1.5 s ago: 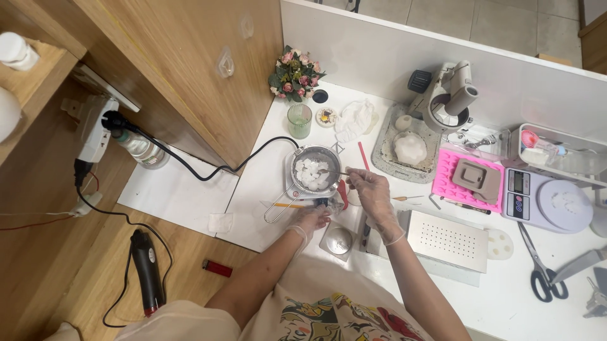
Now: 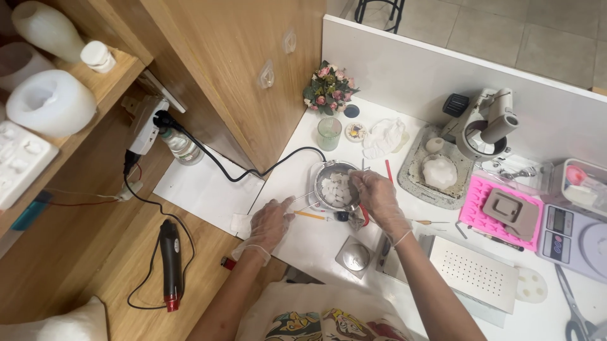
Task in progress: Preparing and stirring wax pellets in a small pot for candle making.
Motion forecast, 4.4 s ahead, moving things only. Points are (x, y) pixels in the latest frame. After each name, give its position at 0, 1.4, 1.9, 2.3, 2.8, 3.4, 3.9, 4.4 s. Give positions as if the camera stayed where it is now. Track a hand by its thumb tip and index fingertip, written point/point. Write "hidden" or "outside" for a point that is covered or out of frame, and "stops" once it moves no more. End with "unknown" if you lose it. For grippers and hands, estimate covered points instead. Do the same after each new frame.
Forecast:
right hand: (354, 178)/(352, 174) (349, 191)/(340, 184) (345, 190)/(338, 183) (345, 189)/(350, 190) (347, 192)/(346, 188) (346, 190)/(346, 189) (351, 186)/(347, 182) (346, 183)/(342, 177)

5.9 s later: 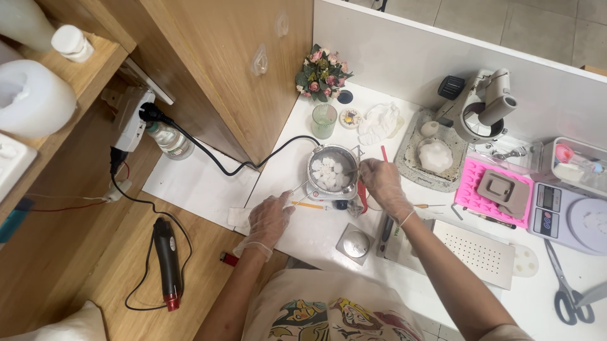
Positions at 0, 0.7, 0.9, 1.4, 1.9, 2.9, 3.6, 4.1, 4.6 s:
thin metal stirring spoon: (351, 171) (345, 178) (354, 165) (342, 189) (352, 162) (344, 177) (345, 186) (351, 167) (346, 186)
right hand: (361, 165)/(361, 167) (367, 168)/(358, 169) (363, 168)/(361, 163) (359, 179)/(349, 184) (366, 160)/(360, 161) (352, 173)/(347, 176) (361, 181)/(354, 182) (363, 166)/(357, 165) (362, 181)/(352, 184)

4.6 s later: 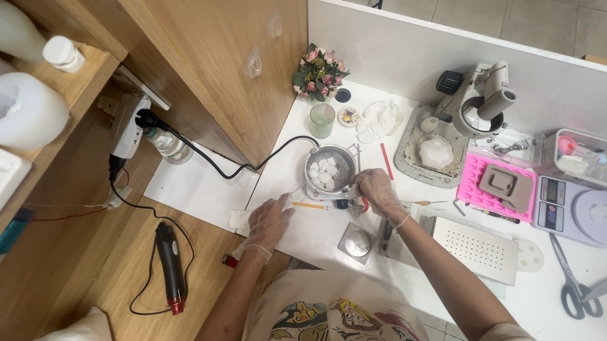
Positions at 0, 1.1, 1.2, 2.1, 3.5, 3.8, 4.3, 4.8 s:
thin metal stirring spoon: (347, 185) (332, 164) (329, 165) (337, 166) (338, 178) (349, 159) (342, 185) (347, 163)
right hand: (363, 180)/(353, 183) (341, 162)/(341, 160) (336, 165)/(336, 162) (344, 162)/(345, 161) (353, 170)/(345, 175) (357, 154)/(353, 154) (356, 174)/(348, 179) (356, 159)/(353, 157)

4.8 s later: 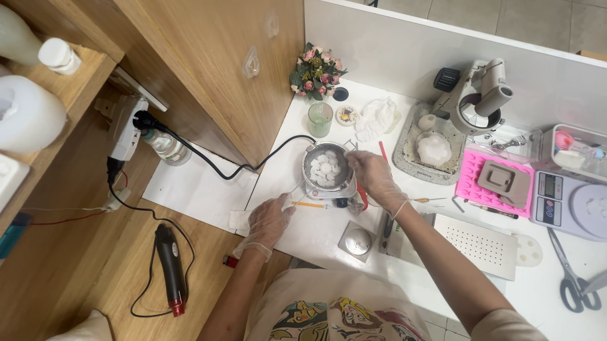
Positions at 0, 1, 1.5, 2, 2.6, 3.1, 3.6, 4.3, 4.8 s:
thin metal stirring spoon: (345, 162) (347, 176) (347, 169) (337, 181) (347, 164) (332, 175) (344, 162) (338, 185) (351, 162)
right hand: (354, 157)/(351, 156) (353, 165)/(353, 167) (359, 162)/(352, 163) (349, 175)/(342, 178) (355, 164)/(353, 162) (341, 175)/(335, 179) (348, 164)/(350, 161) (344, 190)/(342, 189) (356, 166)/(356, 163)

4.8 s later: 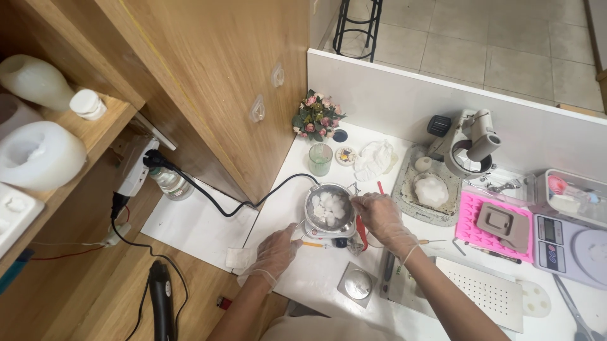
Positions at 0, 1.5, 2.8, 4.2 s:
thin metal stirring spoon: (348, 200) (343, 208) (346, 218) (336, 209)
right hand: (353, 204)/(352, 201) (350, 215)/(350, 213) (358, 219)/(353, 219) (342, 211)/(342, 208)

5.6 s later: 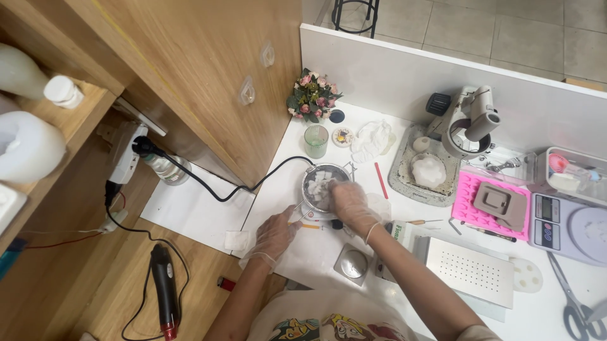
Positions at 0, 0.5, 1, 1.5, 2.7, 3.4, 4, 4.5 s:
thin metal stirring spoon: (329, 189) (336, 199) (341, 177) (333, 199) (345, 183) (333, 199) (348, 190) (331, 196)
right hand: (331, 196)/(332, 194) (342, 205)/(344, 203) (342, 178)/(345, 176) (344, 199)/(351, 207) (347, 185)/(348, 186) (339, 200)/(339, 208) (353, 191)/(358, 193) (341, 199)/(339, 206)

